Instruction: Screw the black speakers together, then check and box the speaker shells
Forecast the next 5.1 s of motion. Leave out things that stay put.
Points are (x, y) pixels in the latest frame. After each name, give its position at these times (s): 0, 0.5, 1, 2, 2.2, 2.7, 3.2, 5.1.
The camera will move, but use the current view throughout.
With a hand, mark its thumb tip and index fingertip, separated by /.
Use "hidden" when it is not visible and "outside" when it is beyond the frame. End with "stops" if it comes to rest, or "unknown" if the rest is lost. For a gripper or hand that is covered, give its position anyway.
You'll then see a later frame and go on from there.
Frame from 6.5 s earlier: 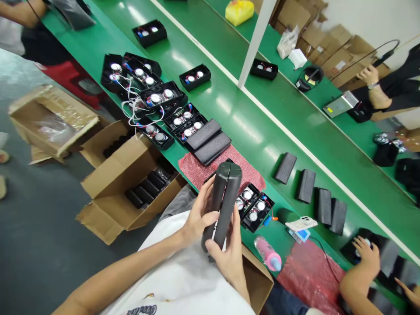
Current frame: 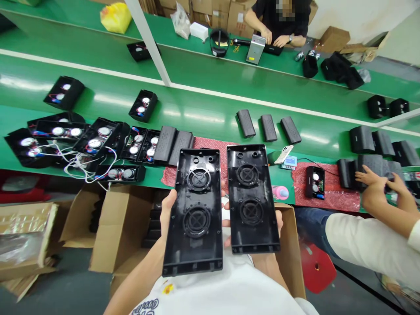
black speaker shell: hidden (251, 195) (209, 183) (221, 172) (221, 194) (250, 256) (265, 222) (264, 212)
black speaker shell: (195, 210) (198, 206) (198, 179) (211, 161) (213, 186) hidden hidden hidden
left hand: (176, 187)/(221, 190) (184, 195)/(211, 194) (203, 183)/(201, 169) (217, 173)/(215, 165) (218, 192)/(219, 186) (238, 242)/(239, 230) (254, 226)/(254, 223) (239, 207)/(237, 204)

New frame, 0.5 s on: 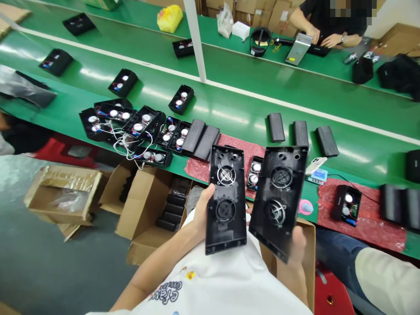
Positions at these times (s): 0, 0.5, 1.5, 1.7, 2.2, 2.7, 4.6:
black speaker shell: (279, 201) (236, 180) (246, 171) (243, 193) (260, 264) (278, 234) (278, 223)
black speaker shell: (226, 199) (226, 174) (239, 159) (237, 184) hidden hidden hidden
black speaker shell: hidden hidden (254, 218) (254, 218) (254, 218) (258, 212) (246, 218)
left hand: (217, 185)/(239, 190) (232, 178)/(228, 165) (244, 171)/(239, 164) (241, 191)/(240, 185) (251, 245)/(253, 234) (265, 235)/(265, 231) (252, 212)/(250, 208)
right hand: (288, 221)/(263, 197) (232, 200)/(247, 173) (235, 187)/(257, 173) (253, 207)/(251, 194) (267, 275)/(267, 269) (275, 238)/(282, 239) (245, 229)/(247, 222)

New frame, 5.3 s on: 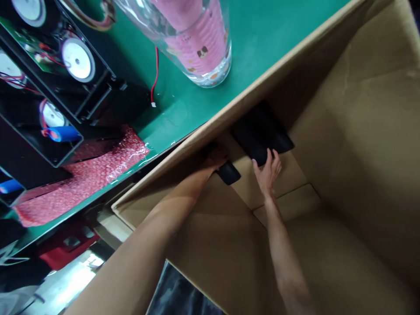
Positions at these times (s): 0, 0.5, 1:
black speaker shell: (276, 131) (276, 131) (260, 129)
black speaker shell: (253, 140) (242, 160) (242, 163)
left hand: (225, 168)/(228, 161) (235, 160)/(245, 152) (231, 158)/(244, 152)
right hand: (253, 161)/(265, 150) (237, 168)/(244, 154) (257, 144)/(271, 132)

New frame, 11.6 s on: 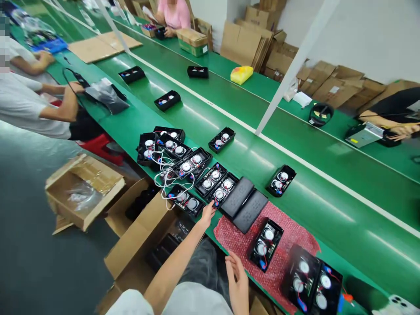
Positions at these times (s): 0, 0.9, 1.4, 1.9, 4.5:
open black speaker with two drivers: (224, 190) (209, 183) (205, 116) (203, 119) (212, 122)
left hand: (214, 200)/(214, 202) (195, 198)/(192, 197) (198, 118)/(197, 120) (198, 132)/(195, 130) (208, 123)/(206, 125)
right hand: (230, 263)/(230, 255) (237, 218)/(243, 215) unknown

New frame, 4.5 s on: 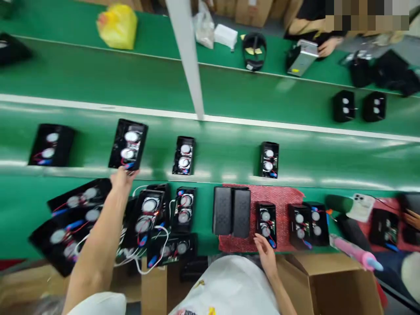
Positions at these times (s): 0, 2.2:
open black speaker with two drivers: (129, 145) (204, 219)
left hand: (119, 157)/(120, 158) (215, 224)/(217, 221)
right hand: (255, 239)/(253, 234) (242, 215)/(243, 203)

